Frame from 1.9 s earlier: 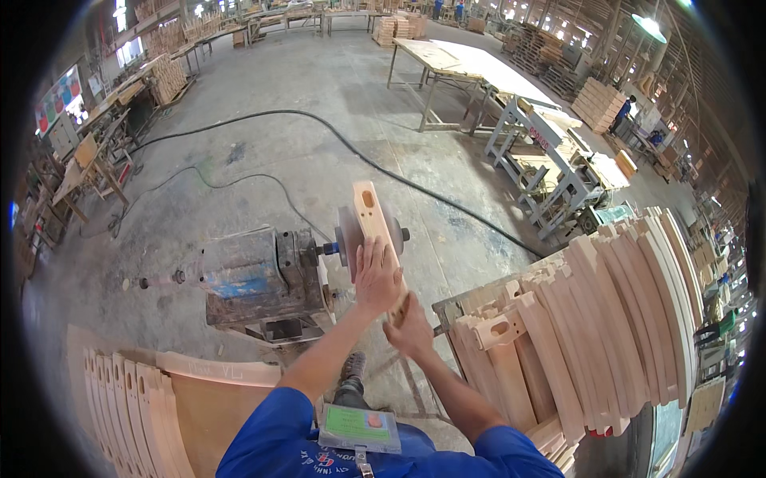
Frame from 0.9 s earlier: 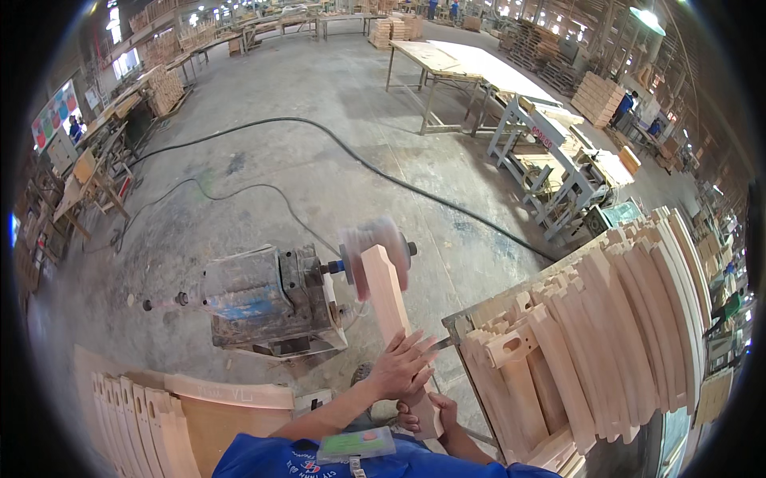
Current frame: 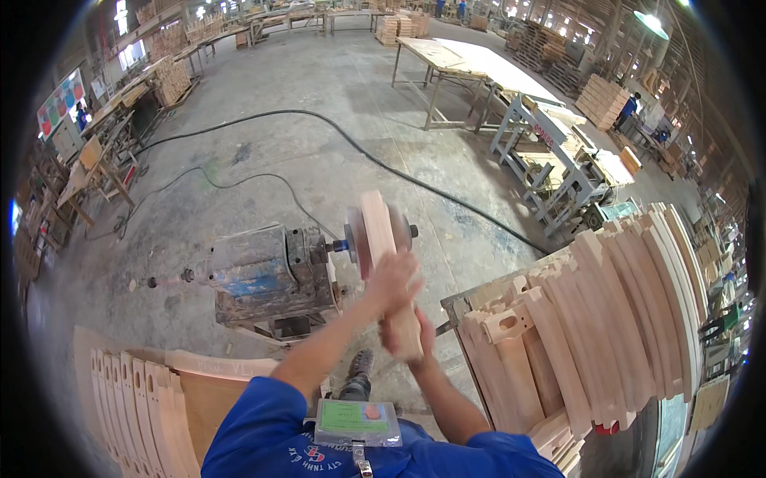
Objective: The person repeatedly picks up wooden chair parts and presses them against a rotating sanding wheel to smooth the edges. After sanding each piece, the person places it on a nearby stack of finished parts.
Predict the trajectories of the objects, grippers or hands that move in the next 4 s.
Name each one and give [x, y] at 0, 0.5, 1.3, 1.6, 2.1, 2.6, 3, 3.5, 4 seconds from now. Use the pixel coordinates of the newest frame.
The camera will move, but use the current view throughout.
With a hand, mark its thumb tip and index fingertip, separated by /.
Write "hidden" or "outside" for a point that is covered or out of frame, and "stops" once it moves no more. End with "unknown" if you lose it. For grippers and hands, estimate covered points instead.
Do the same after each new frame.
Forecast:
curved wooden chair slat with slots: [390, 272] [415, 307] [405, 298] [393, 304] [380, 315] [392, 243] [398, 307] [410, 292] [390, 284]
left hand: [420, 282]/[418, 261] [400, 279]/[405, 280] [409, 288]/[414, 271] [408, 290]/[387, 277] [393, 338]/[425, 327] [421, 264]/[412, 234] [428, 343]/[426, 312] [421, 326]/[418, 299] [417, 299]/[413, 277]
right hand: [417, 305]/[386, 310] [417, 377]/[424, 349] [406, 373]/[418, 341] [401, 377]/[405, 351] [447, 376]/[445, 353] [407, 286]/[390, 284] [417, 385]/[402, 369] [430, 368]/[425, 331] [416, 347]/[393, 335]

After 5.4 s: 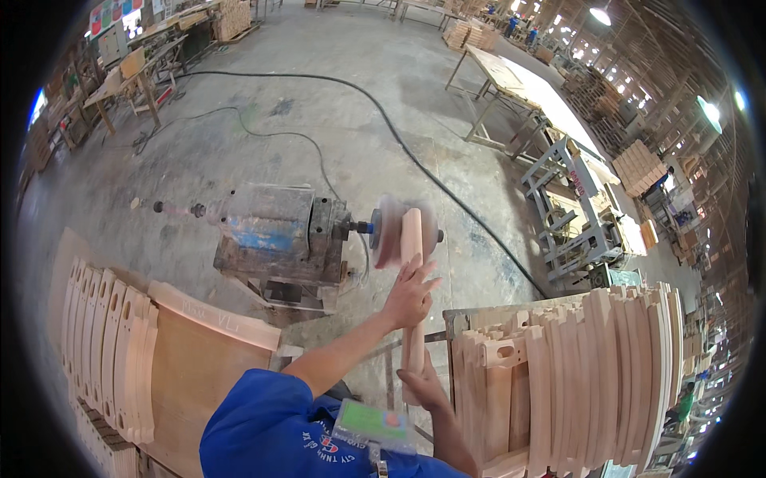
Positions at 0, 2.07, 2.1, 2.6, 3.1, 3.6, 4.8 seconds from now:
curved wooden chair slat with slots: [413, 305] hidden hidden hidden [168, 368] stops
curved wooden chair slat with slots: [539, 400] [539, 400] [539, 400] [525, 389] [430, 324] [415, 273] [412, 307]
left hand: [427, 296]/[439, 283] [185, 346]/[170, 334] [187, 343]/[175, 334] [441, 383]/[446, 367] [440, 297]/[446, 296] [426, 259]/[408, 237] [430, 329]/[438, 311]
right hand: [400, 377]/[417, 346] [411, 407]/[423, 384] [422, 403]/[436, 380] [511, 428]/[530, 414] [422, 411]/[421, 385] [395, 357]/[424, 323] [422, 374]/[389, 368]

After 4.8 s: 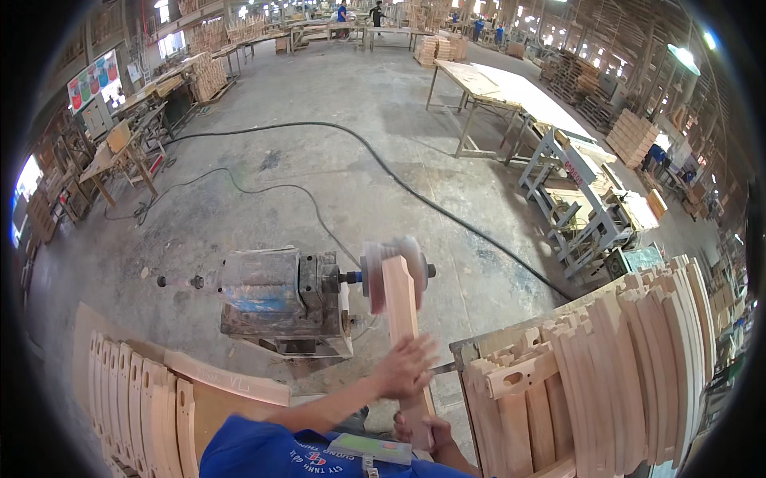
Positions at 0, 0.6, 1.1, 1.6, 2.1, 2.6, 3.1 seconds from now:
left hand: [430, 365]/[436, 345] [419, 391]/[421, 362] [429, 385]/[435, 365] [413, 364]/[404, 336] [422, 324]/[415, 297] [415, 325]/[427, 311] [415, 345]/[386, 317]
right hand: [429, 410]/[396, 408] [416, 424]/[433, 386] [431, 431]/[397, 428] [402, 426]/[424, 393] [411, 411]/[428, 383] [401, 410]/[421, 378] [391, 416]/[403, 390]

